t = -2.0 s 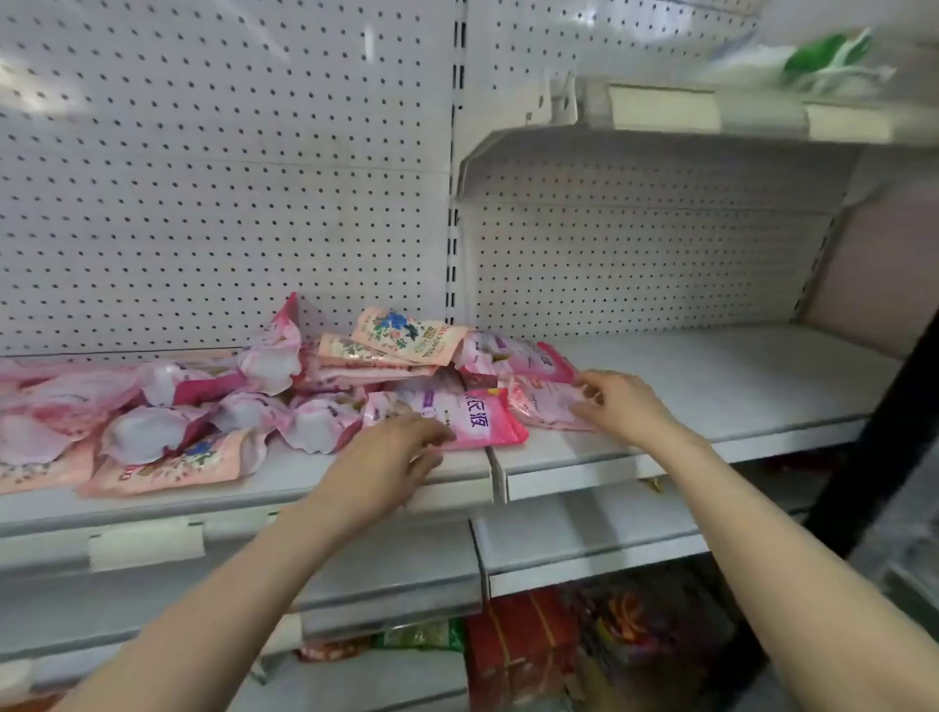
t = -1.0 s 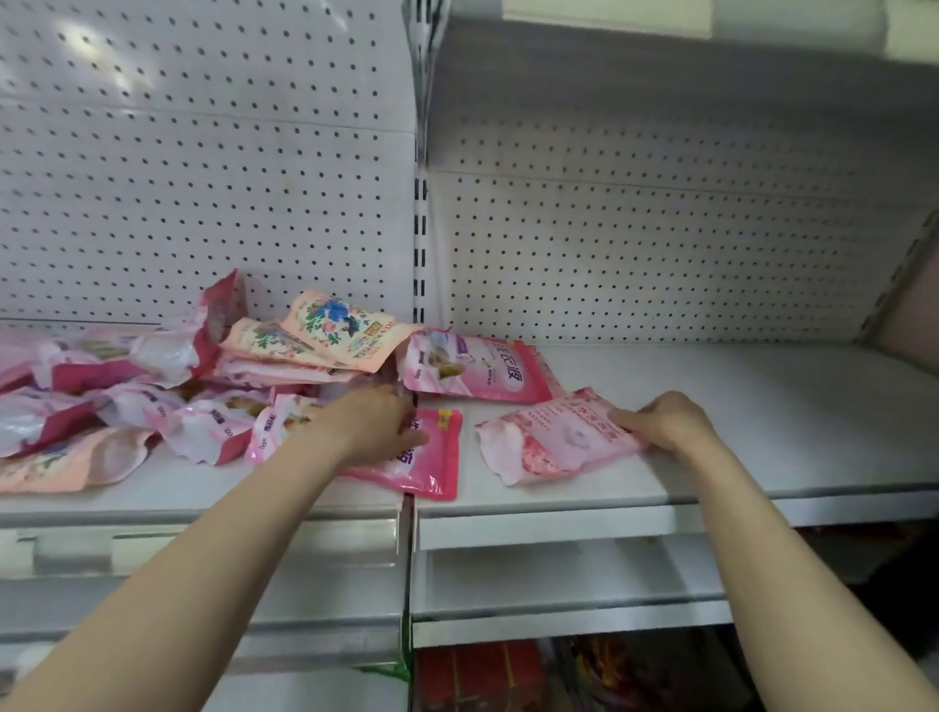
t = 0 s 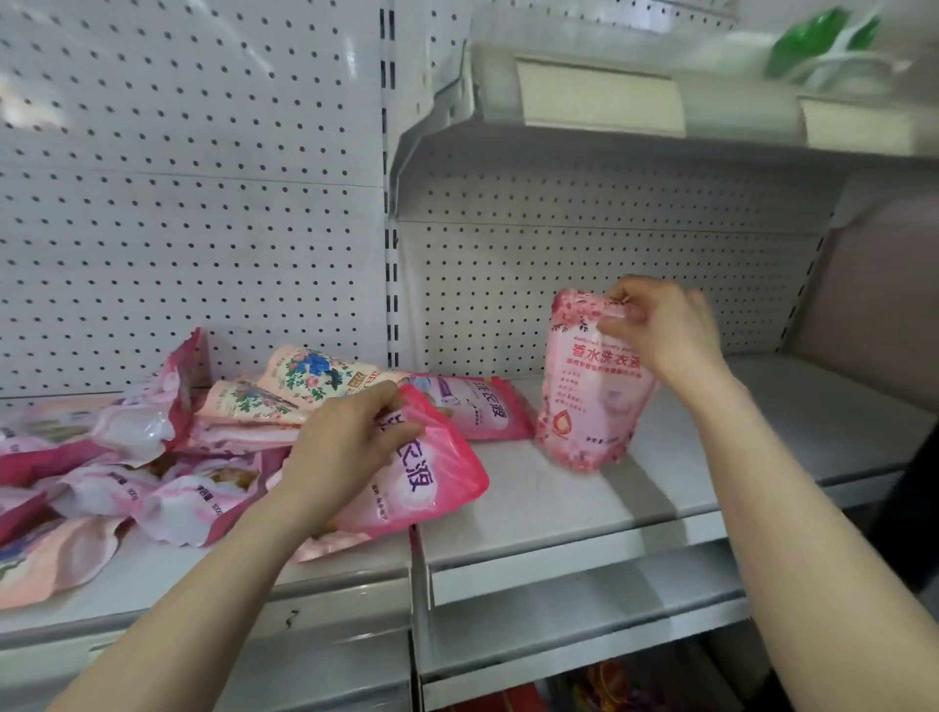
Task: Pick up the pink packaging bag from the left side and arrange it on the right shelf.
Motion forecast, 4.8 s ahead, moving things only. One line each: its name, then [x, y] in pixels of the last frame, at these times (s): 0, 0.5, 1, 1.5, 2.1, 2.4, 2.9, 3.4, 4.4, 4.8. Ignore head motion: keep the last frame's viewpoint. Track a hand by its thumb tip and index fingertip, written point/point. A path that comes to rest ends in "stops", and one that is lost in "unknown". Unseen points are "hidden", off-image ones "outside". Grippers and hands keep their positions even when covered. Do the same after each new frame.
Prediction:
light pink floral detergent pouch: [594, 382] [607, 372] [581, 355] [581, 355] [581, 355] [581, 355] [581, 355] hidden hidden hidden
hot pink baby detergent pouch: [389, 473] [485, 418] [594, 404] [636, 390] [646, 370] stops
hot pink baby detergent pouch: [469, 407] [469, 407] [469, 407] [472, 400] [484, 450] [535, 410] [596, 406] [592, 401] [609, 393] [609, 393]
light pink floral detergent pouch: hidden hidden hidden hidden [458, 398] [458, 398] [476, 406] [466, 392] [488, 364] [505, 313]
left hand: [423, 426]/[401, 432] [480, 353]/[459, 367] [525, 348]/[509, 331] [446, 440]/[452, 423] [452, 491]/[455, 449] [460, 433]/[448, 404] [471, 455]/[469, 434] [439, 367]/[444, 385] [318, 431]/[313, 425] [310, 430]/[310, 418]
right hand: [600, 323]/[606, 303] [636, 305]/[635, 290] [620, 333]/[614, 332] [658, 336]/[672, 305] [503, 437]/[502, 436] [532, 356]/[530, 346] [611, 357]/[619, 327] [608, 341]/[603, 299] [507, 307]/[498, 278] [392, 414]/[363, 396]

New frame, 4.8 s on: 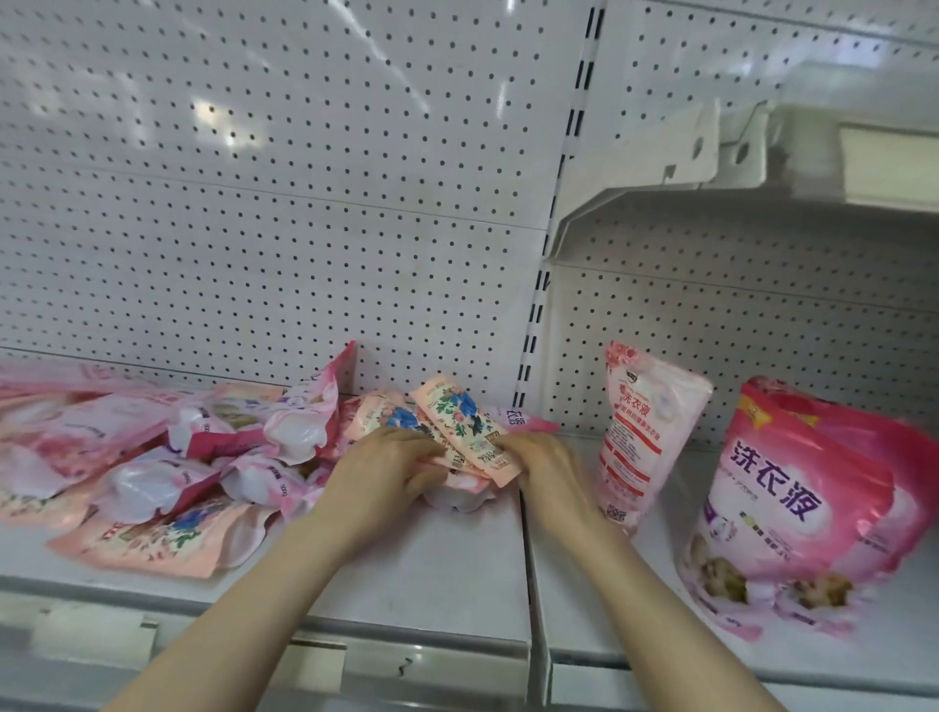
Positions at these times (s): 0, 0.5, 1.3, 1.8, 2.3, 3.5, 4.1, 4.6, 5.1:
peach illustrated detergent pouch: [464, 427] [609, 494] [642, 525] stops
peach illustrated detergent pouch: [393, 423] [415, 426] [529, 457] [575, 459] [549, 447] stops
light pink floral detergent pouch: [433, 465] [433, 465] [433, 465] [444, 452] [413, 452] [388, 412] [566, 481] [512, 364] [512, 364]
hot pink baby detergent pouch: [311, 408] [311, 408] [311, 408] [311, 408] [319, 400] [329, 464] [347, 465] [372, 437] [529, 491]
left hand: [443, 470]/[440, 454] [442, 448]/[446, 438] [517, 409]/[526, 419] [406, 468]/[418, 436] [345, 446]/[361, 401] [330, 414]/[329, 419] [349, 406]/[344, 356] [377, 375]/[375, 301] [433, 476]/[446, 437]
right hand: [519, 467]/[491, 440] [629, 431]/[635, 430] [576, 397]/[581, 401] [596, 401]/[606, 402] [470, 501]/[463, 446] [463, 380]/[489, 378] [604, 416]/[624, 386] [445, 360]/[431, 365] [564, 402]/[566, 405]

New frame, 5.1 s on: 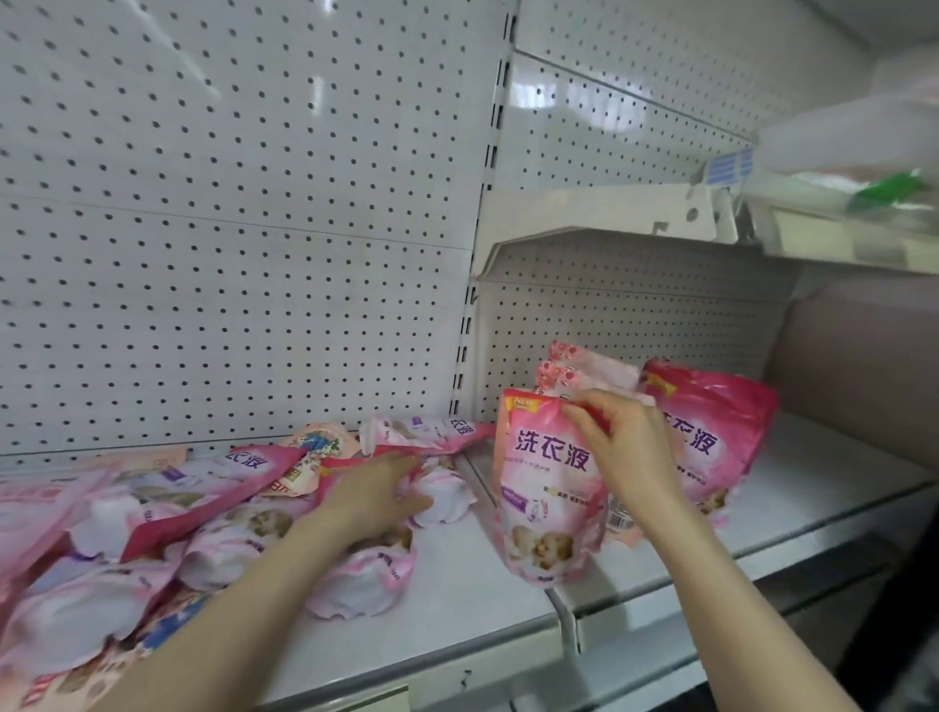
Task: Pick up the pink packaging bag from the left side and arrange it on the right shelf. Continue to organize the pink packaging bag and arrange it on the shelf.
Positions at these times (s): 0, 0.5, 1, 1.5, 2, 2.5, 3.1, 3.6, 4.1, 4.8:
hot pink baby detergent pouch: [425, 435] [434, 439] [428, 428] [266, 455] [245, 510] [255, 510] [272, 442] [432, 431] [461, 457] [468, 451]
hot pink baby detergent pouch: [440, 489] [440, 489] [440, 489] [415, 466] [419, 459] [421, 383] [385, 400] [358, 353] stops
hot pink baby detergent pouch: [364, 555] [364, 555] [364, 555] [364, 555] [364, 555] [364, 555] [364, 555] [364, 555] [364, 560] [344, 551]
hot pink baby detergent pouch: [183, 499] [183, 499] [183, 499] [183, 499] [183, 499] [183, 499] [183, 499] [183, 499] [183, 499] [203, 482]
left hand: [430, 497]/[426, 457] [406, 453]/[409, 438] [397, 397]/[397, 407] [207, 414]/[220, 420] [232, 439]/[211, 441] [268, 441]/[261, 406] [255, 382]/[246, 321] [344, 446]/[336, 402] [400, 561]/[416, 560] [225, 531]/[234, 484]
right hand: [564, 404]/[560, 406] [567, 424]/[548, 388] [574, 415]/[561, 379] [438, 418]/[429, 410] [414, 450]/[431, 441] [420, 357]/[435, 350] [363, 309]/[364, 297] [432, 340]/[446, 365] [488, 386]/[471, 359] [350, 439]/[363, 446]

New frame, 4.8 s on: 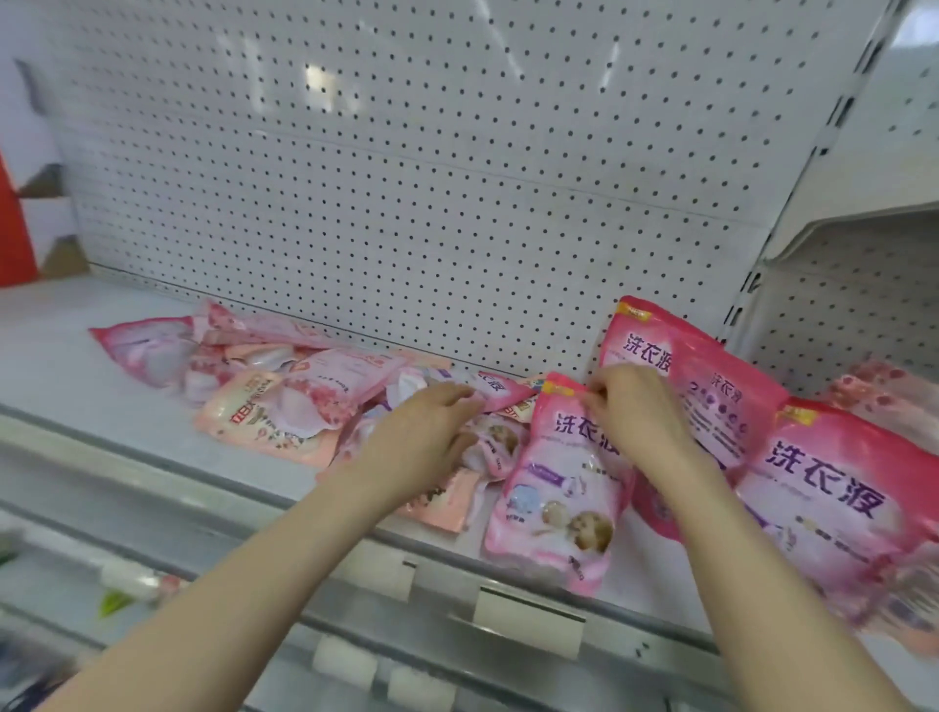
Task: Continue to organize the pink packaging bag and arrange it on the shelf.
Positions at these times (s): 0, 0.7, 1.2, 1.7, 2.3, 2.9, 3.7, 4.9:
hot pink baby detergent pouch: [562, 482] [547, 387] [443, 290] [443, 290] [443, 290] [443, 290] [443, 290] hidden
hot pink baby detergent pouch: [462, 389] [437, 393] [439, 390] [561, 389] [607, 445] [661, 441] stops
peach illustrated detergent pouch: [521, 407] [521, 407] [521, 407] [521, 407] [521, 407] [513, 379] [579, 448] [552, 438]
hot pink baby detergent pouch: [494, 443] [494, 443] [494, 443] [494, 443] [494, 443] [484, 436] [501, 448] [549, 336]
left hand: [472, 429]/[485, 397] [438, 405]/[441, 402] [426, 381]/[439, 377] [460, 386]/[475, 361] [496, 424]/[511, 414] [451, 408]/[471, 369] [498, 393]/[498, 393] [482, 335]/[499, 305]
right hand: [579, 395]/[589, 405] [645, 353]/[653, 328] [497, 345]/[500, 389] [596, 303]/[599, 315] [674, 384]/[676, 349] [544, 367]/[537, 360] [611, 391]/[605, 383] [590, 416]/[598, 409]

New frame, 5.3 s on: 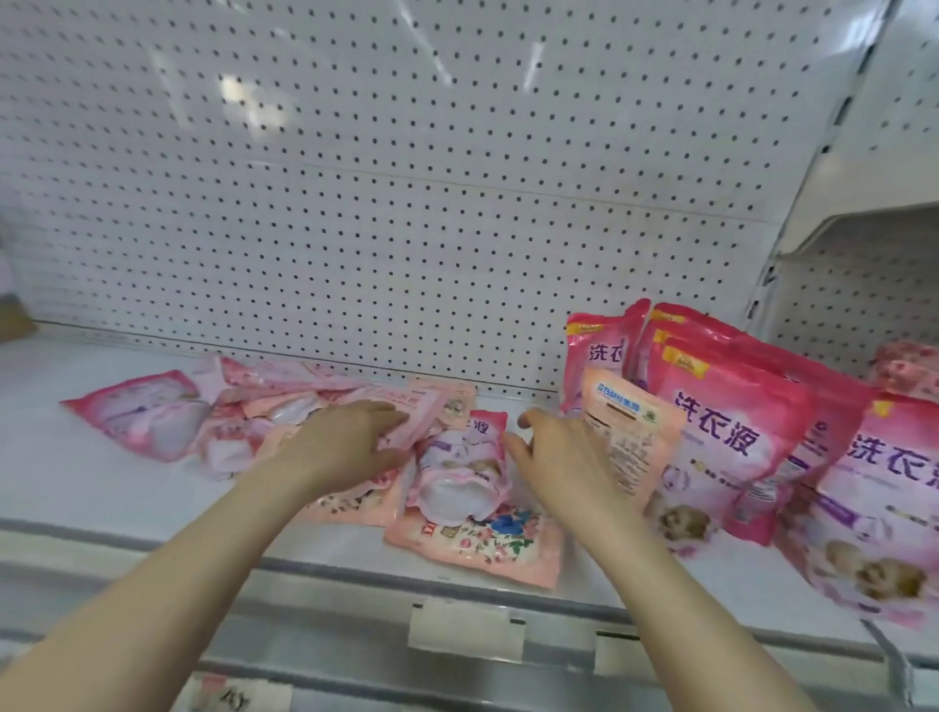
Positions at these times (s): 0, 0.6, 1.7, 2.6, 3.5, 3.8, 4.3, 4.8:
hot pink baby detergent pouch: [462, 470] [460, 444] [486, 362] [480, 382] stops
light pink floral detergent pouch: [384, 421] [327, 418] [309, 419] [224, 427] [245, 441] [252, 434] [316, 333] [412, 350]
peach illustrated detergent pouch: [445, 399] [445, 399] [445, 399] [335, 408] [419, 332] [413, 361] [396, 356] [375, 351]
left hand: [410, 451]/[411, 410] [352, 479]/[370, 416] [329, 431]/[363, 406] [199, 413]/[255, 351] [264, 360]/[242, 385] [254, 356]/[250, 385] [310, 373]/[317, 329] [336, 439]/[349, 392]
right hand: [501, 428]/[517, 428] [479, 395]/[474, 390] [450, 361]/[433, 339] [330, 382]/[351, 401] [434, 298]/[423, 307] [410, 308]/[411, 293] [337, 256]/[343, 266] [422, 268]/[434, 278]

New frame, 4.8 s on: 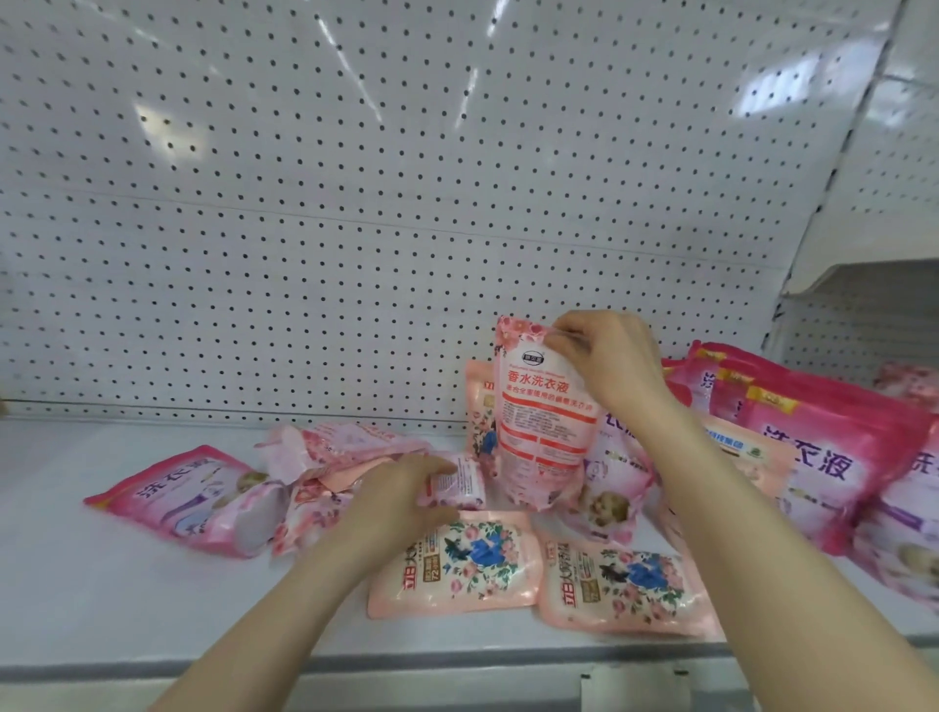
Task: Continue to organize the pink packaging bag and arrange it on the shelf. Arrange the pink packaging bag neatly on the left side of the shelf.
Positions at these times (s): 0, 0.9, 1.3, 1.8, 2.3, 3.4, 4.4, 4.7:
peach illustrated detergent pouch: [628, 586] [618, 611] [666, 587] [607, 515] [628, 556] [715, 525] [646, 510] [646, 510]
peach illustrated detergent pouch: [458, 562] [468, 601] [440, 599] [431, 584] [516, 557] [591, 512] stops
light pink floral detergent pouch: [440, 482] [440, 482] [440, 482] [440, 482] hidden hidden [324, 483] [333, 485]
left hand: [462, 511]/[458, 458] [487, 618]/[476, 537] [417, 575]/[424, 510] [415, 559]/[421, 518] [522, 509]/[520, 479] [545, 510]/[550, 427] [324, 446]/[320, 424] [312, 422]/[310, 433]
right hand: [545, 333]/[550, 341] [569, 583]/[585, 542] [608, 514]/[629, 518] [611, 483]/[630, 472] [556, 522]/[551, 459] [729, 523]/[770, 482] [383, 482]/[404, 478] [391, 490]/[378, 454]

